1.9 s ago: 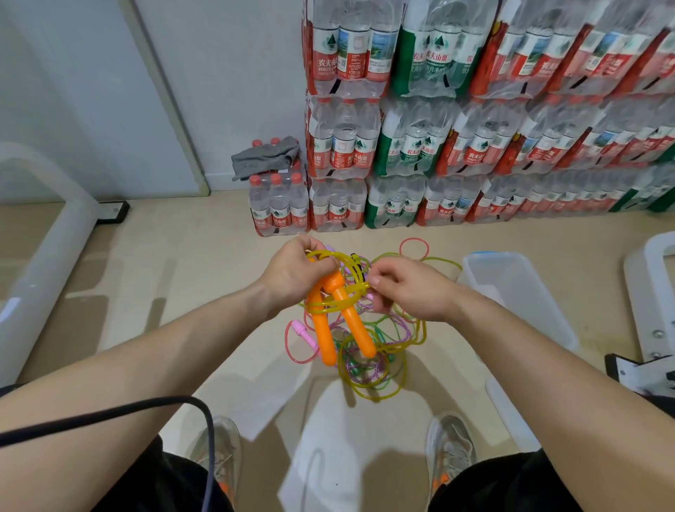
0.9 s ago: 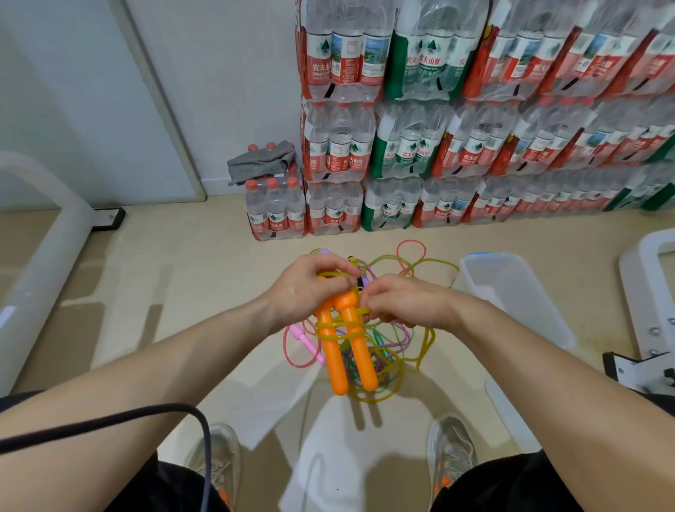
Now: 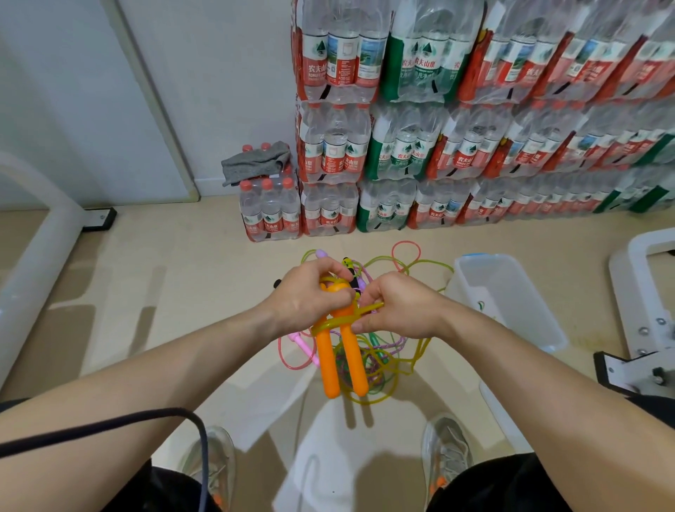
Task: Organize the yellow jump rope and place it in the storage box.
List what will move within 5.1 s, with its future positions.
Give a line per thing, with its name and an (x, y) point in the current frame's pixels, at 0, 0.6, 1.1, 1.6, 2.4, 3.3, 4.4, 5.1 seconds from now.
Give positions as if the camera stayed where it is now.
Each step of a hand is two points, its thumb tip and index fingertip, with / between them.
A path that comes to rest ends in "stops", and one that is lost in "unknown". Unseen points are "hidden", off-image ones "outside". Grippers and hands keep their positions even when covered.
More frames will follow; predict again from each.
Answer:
yellow jump rope with orange handles: (337, 325) (333, 333) (338, 330) (342, 330) (351, 326) (317, 272) (347, 285) (315, 271)
left hand: (354, 293)/(353, 281) (351, 298)/(353, 285) (354, 290)/(353, 275) (355, 296)/(358, 285) (363, 282)/(340, 300) (282, 226)/(290, 244) (321, 242)/(324, 262) (290, 221)/(290, 234)
right hand: (346, 326)/(357, 321) (346, 330)/(354, 327) (352, 329)/(358, 331) (349, 328)/(394, 303) (346, 302)/(378, 297) (315, 317)/(332, 331) (361, 249)/(361, 274) (327, 301)/(341, 318)

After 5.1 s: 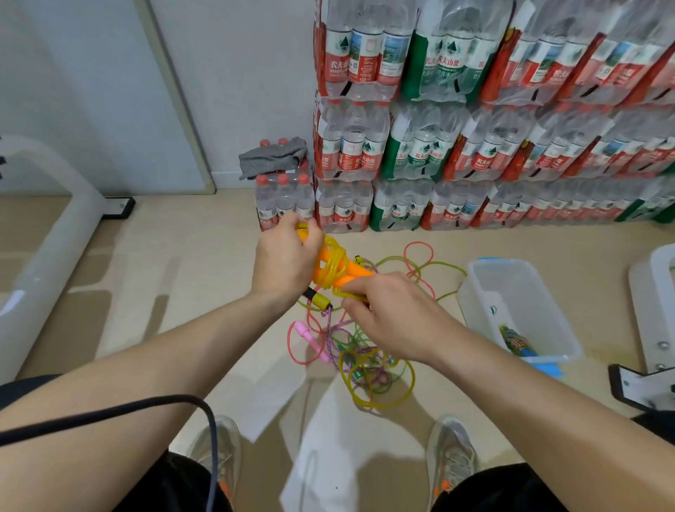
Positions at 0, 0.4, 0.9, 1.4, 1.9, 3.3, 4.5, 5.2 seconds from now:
yellow jump rope with orange handles: (331, 266) (356, 292) (346, 257) (323, 247) (343, 299) (350, 296) (335, 289) (348, 257)
left hand: (308, 215)/(307, 229) (337, 239)/(340, 256) (315, 228)/(323, 244) (281, 219)/(294, 233) (335, 246)/(332, 256) (336, 242)/(335, 260) (323, 237)/(322, 255) (314, 228)/(323, 245)
right hand: (342, 297)/(355, 315) (366, 272)/(377, 273) (368, 264)/(364, 290) (334, 302)/(320, 297) (348, 295)/(353, 295) (353, 316)/(374, 288) (343, 313)/(354, 290) (376, 259)/(372, 268)

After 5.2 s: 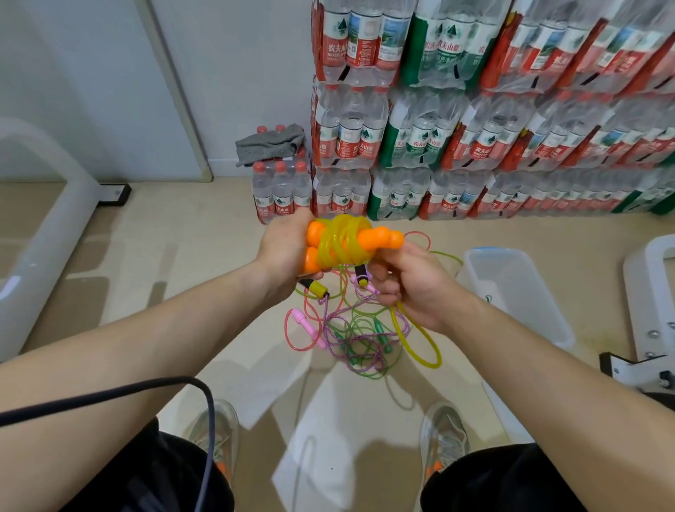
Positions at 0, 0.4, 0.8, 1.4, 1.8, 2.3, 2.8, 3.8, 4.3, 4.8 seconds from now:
yellow jump rope with orange handles: (343, 242) (324, 239) (328, 245) (337, 252) (339, 258) (349, 272) (343, 287) (346, 258) (378, 257) (383, 270)
left hand: (309, 213)/(318, 229) (280, 207)/(291, 230) (287, 215)/(297, 235) (306, 226)/(310, 246) (314, 227)/(318, 249) (327, 236)/(329, 255) (327, 234)/(328, 254) (329, 198)/(328, 213) (370, 232)/(357, 227) (381, 264)/(377, 252)
right hand: (371, 244)/(366, 252) (348, 266)/(350, 285) (356, 265)/(358, 260) (368, 259)/(377, 249) (379, 262)/(383, 254) (383, 270)/(382, 266) (370, 294)/(376, 288) (386, 261)/(365, 256) (397, 215)/(386, 216) (385, 195)/(378, 246)

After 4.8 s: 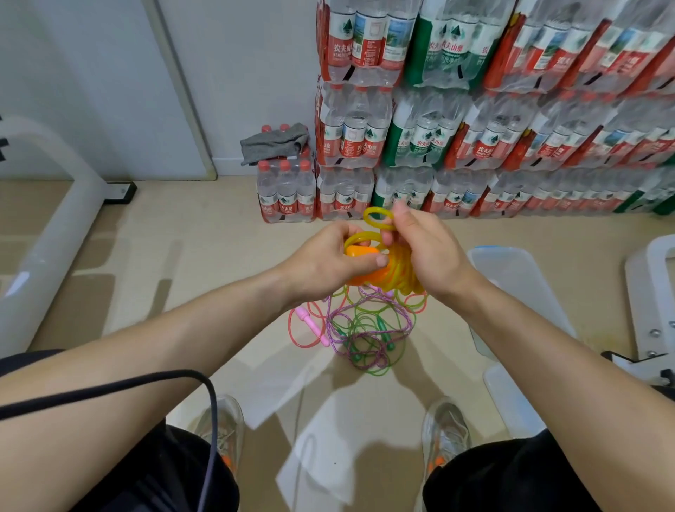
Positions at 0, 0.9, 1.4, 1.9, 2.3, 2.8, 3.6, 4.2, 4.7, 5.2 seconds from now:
yellow jump rope with orange handles: (388, 266) (376, 286) (382, 278) (378, 281) (372, 278) (365, 285) (386, 299) (470, 324) (515, 303) (497, 278)
left hand: (387, 260)/(382, 248) (373, 273)/(370, 261) (361, 243)/(376, 242) (357, 212)/(366, 236) (357, 200)/(377, 220) (344, 209)/(351, 209) (405, 279)/(392, 268) (485, 299)/(476, 298) (517, 278)/(519, 273) (489, 266)/(500, 257)
right hand: (391, 193)/(383, 242) (366, 243)/(386, 269) (375, 232)/(392, 244) (380, 215)/(373, 245) (368, 220)/(345, 216) (358, 226)/(355, 253) (382, 293)/(402, 287) (467, 340)/(478, 331) (519, 312)/(525, 295) (495, 293)/(514, 278)

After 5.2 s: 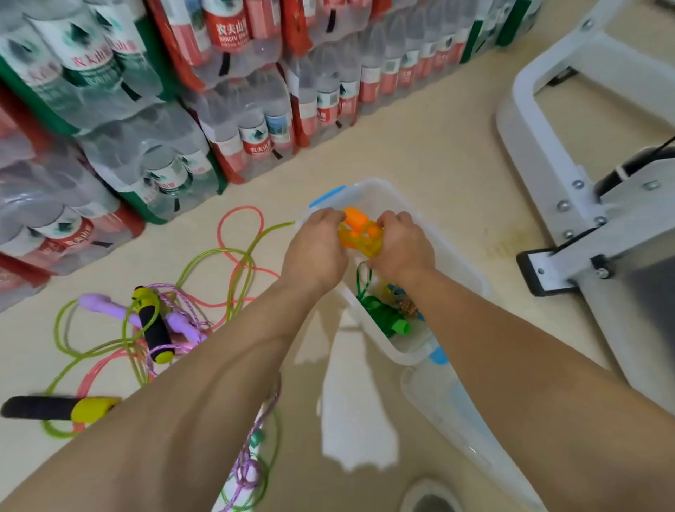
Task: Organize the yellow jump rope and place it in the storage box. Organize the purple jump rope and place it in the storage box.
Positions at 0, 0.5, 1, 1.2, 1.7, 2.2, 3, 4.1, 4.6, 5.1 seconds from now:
yellow jump rope with orange handles: (362, 234) (350, 255) (360, 263) stops
purple jump rope with black and yellow handles: (248, 443) (248, 443) (248, 443) (248, 443) (248, 443) (183, 420) outside outside outside outside
left hand: (332, 239)/(343, 213) (288, 301)/(285, 277) outside outside (62, 460)/(63, 434) (95, 424)/(87, 399) unknown
right hand: (366, 263)/(381, 226) (363, 276)/(369, 251) (179, 510)/(196, 447) outside/(166, 504) (155, 450)/(150, 450) (172, 411)/(162, 410) outside outside unknown

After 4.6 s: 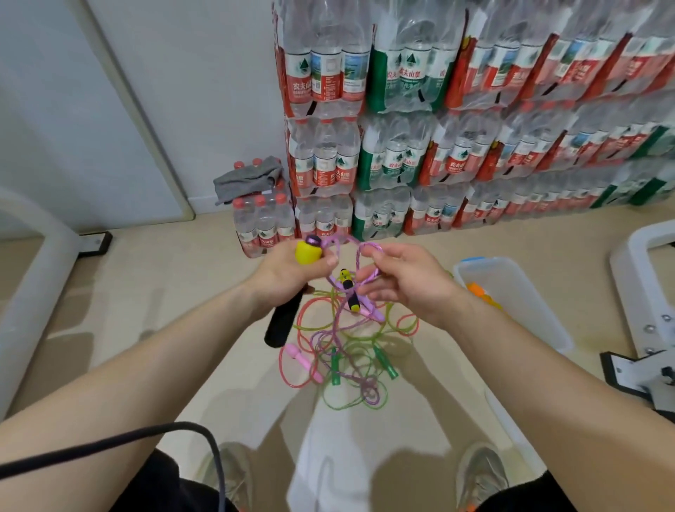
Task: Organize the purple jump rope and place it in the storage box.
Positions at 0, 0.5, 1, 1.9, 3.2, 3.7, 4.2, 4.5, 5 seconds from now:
purple jump rope with black and yellow handles: (325, 274) (341, 287) (316, 261) (349, 293) (280, 245) (313, 265) (349, 290) (352, 298) (334, 270)
left hand: (338, 261)/(330, 265) (347, 293)/(344, 292) (310, 227)/(313, 228) (373, 295)/(361, 291) (265, 231)/(267, 232) (311, 263)/(302, 257) (358, 294)/(355, 285) (356, 312)/(363, 297) (337, 248)/(335, 249)
right hand: (371, 250)/(362, 253) (429, 223)/(413, 232) (355, 349)/(367, 356) (392, 239)/(388, 239) (363, 288)/(370, 266) (368, 267)/(363, 278) (374, 254)/(367, 256) (379, 252)/(369, 253) (409, 290)/(392, 286)

